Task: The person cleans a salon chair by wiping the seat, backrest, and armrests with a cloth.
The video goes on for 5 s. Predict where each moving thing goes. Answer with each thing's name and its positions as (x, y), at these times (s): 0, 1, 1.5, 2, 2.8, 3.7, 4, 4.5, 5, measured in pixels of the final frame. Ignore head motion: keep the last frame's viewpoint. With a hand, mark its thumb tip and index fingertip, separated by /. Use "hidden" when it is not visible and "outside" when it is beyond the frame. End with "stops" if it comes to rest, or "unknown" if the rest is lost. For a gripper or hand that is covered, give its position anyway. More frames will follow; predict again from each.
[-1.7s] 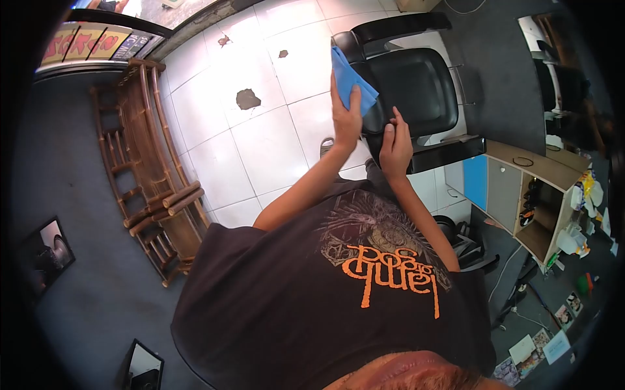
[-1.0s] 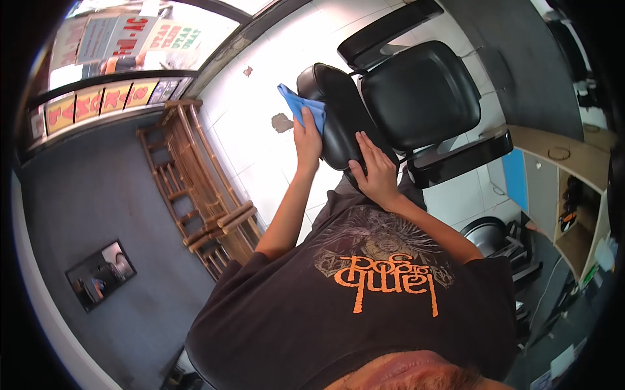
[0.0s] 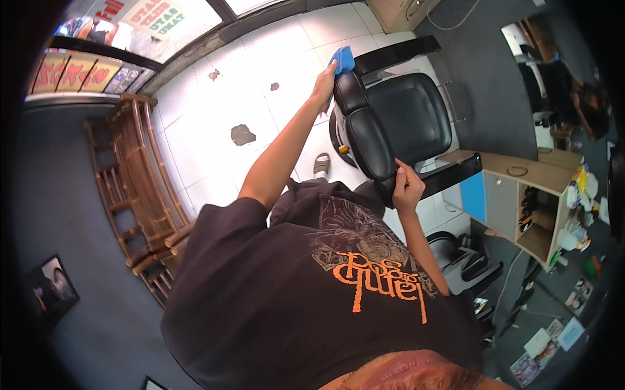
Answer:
blue cleaning cloth: (343, 60) (348, 94) (340, 71) (345, 88) (327, 80) (349, 66) (356, 86) (354, 65) (351, 82)
left hand: (335, 62)/(346, 71) (349, 112)/(348, 91) (333, 70)/(348, 76) (347, 94)/(345, 80) (327, 92)/(338, 89) (342, 63)/(347, 72) (359, 103)/(359, 90) (343, 62)/(350, 72) (371, 106)/(372, 96)

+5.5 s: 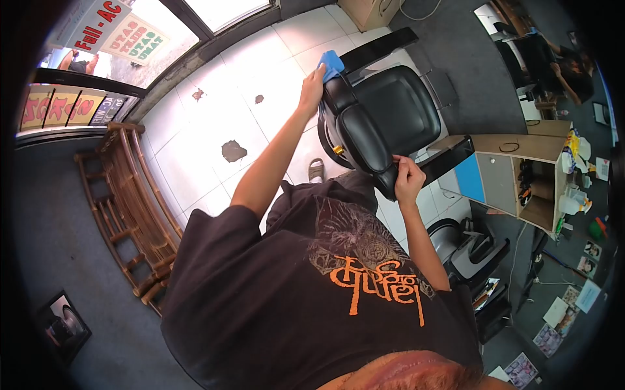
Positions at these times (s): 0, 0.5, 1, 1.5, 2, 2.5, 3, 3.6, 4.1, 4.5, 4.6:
blue cleaning cloth: (331, 65) (352, 100) (358, 116) (342, 91) (356, 108) (368, 137) (348, 96) (399, 132) (418, 153) (428, 136) (421, 134)
left hand: (322, 66)/(330, 71) (379, 135)/(380, 125) (378, 158)/(386, 145) (383, 123)/(376, 116) (384, 147)/(385, 131) (388, 186)/(397, 168) (384, 130)/(379, 119) (371, 103)/(398, 118) (408, 119)/(427, 135) (412, 114)/(404, 94) (397, 102)/(393, 91)
right hand: (404, 157)/(397, 156) (404, 158)/(396, 158) (406, 159)/(399, 157) (405, 159)/(397, 158) (403, 160)/(398, 158) (402, 164)/(399, 160) (406, 159)/(399, 159) (418, 150)/(410, 143) (421, 144)/(400, 133) (443, 135)/(420, 117) (441, 136)/(421, 118)

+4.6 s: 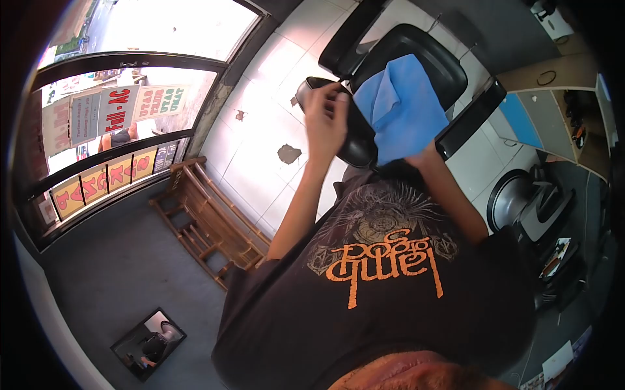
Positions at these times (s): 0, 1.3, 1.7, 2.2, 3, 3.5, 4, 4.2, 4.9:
blue cleaning cloth: (400, 109) (377, 117) (358, 99) (388, 121) (392, 125) (344, 110) (328, 77) (378, 116) (330, 78)
left hand: (345, 97)/(338, 87) (323, 101)/(323, 100) (323, 102)/(323, 100) (322, 103)/(323, 102) (323, 104)/(323, 102) (317, 104)/(312, 99) (315, 104)/(308, 99) (315, 104)/(310, 99) (315, 106)/(313, 100)
right hand: (422, 104)/(396, 91) (369, 109)/(366, 115) (354, 98)/(350, 101) (388, 120)/(387, 130) (391, 126)/(389, 135) (341, 102)/(332, 97) (331, 77)/(325, 79) (376, 110)/(374, 119) (335, 81)/(330, 79)

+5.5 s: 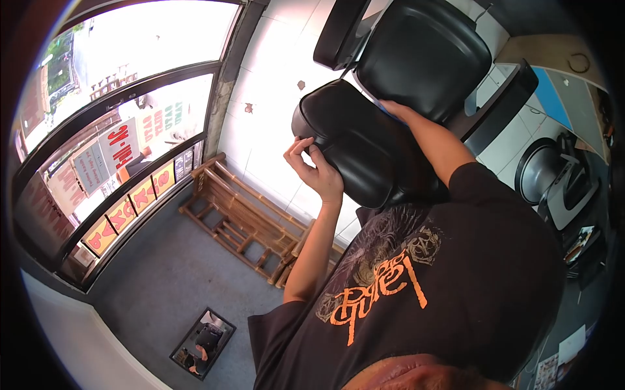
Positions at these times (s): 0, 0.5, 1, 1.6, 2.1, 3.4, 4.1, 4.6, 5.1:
blue cleaning cloth: (379, 103) (385, 107) (422, 162) (302, 155) (314, 141) (320, 163) (240, 112) (304, 67) (331, 48)
left hand: (312, 147)/(311, 140) (314, 147)/(312, 141) (314, 150)/(312, 145) (284, 163)/(274, 157) (293, 219)/(295, 219) (283, 179)/(283, 179) (222, 98)/(251, 90) (291, 56)/(300, 53) (334, 36)/(337, 31)
right hand: (375, 99)/(372, 108) (385, 108)/(382, 109) (430, 174)/(429, 156) (284, 168)/(279, 145) (299, 149)/(309, 139) (296, 164)/(302, 142) (251, 97)/(260, 95) (343, 118)/(361, 108) (360, 126)/(369, 124)

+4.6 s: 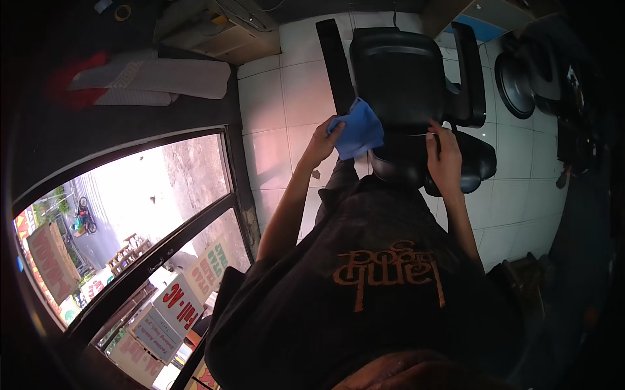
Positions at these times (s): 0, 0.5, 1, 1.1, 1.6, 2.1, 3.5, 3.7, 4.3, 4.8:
blue cleaning cloth: (357, 130) (350, 112) (345, 104) (346, 102) (347, 99) (348, 95) (334, 50) (343, 85) (341, 69) (330, 33)
left hand: (345, 125)/(345, 123) (347, 101)/(344, 97) (362, 127)/(363, 107) (362, 126)/(362, 104) (359, 97)/(353, 74) (350, 82)/(340, 65) (350, 64)/(343, 46) (355, 105)/(353, 85) (354, 85)/(352, 69) (346, 44)/(342, 30)
right hand: (430, 135)/(433, 122) (436, 137)/(437, 133) stops

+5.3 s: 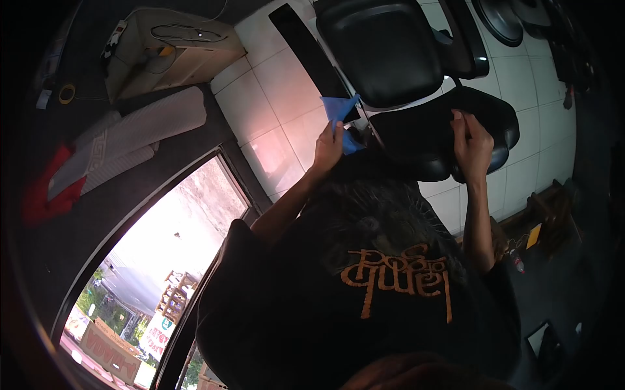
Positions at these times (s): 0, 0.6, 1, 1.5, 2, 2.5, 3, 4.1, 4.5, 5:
blue cleaning cloth: (342, 119) (352, 47) (333, 80) (350, 88) (339, 57) (330, 70) (332, 70) (342, 82) (344, 78) (323, 46)
left hand: (344, 126)/(339, 120) (361, 62)/(355, 51) (352, 104)/(352, 102) (366, 92)/(351, 83) (356, 76)/(342, 71) (347, 92)/(347, 85) (357, 94)/(354, 79) (346, 84)/(343, 80) (339, 74)/(334, 74) (325, 53)/(322, 53)
right hand: (459, 115)/(457, 112) (504, 103)/(504, 105) stops

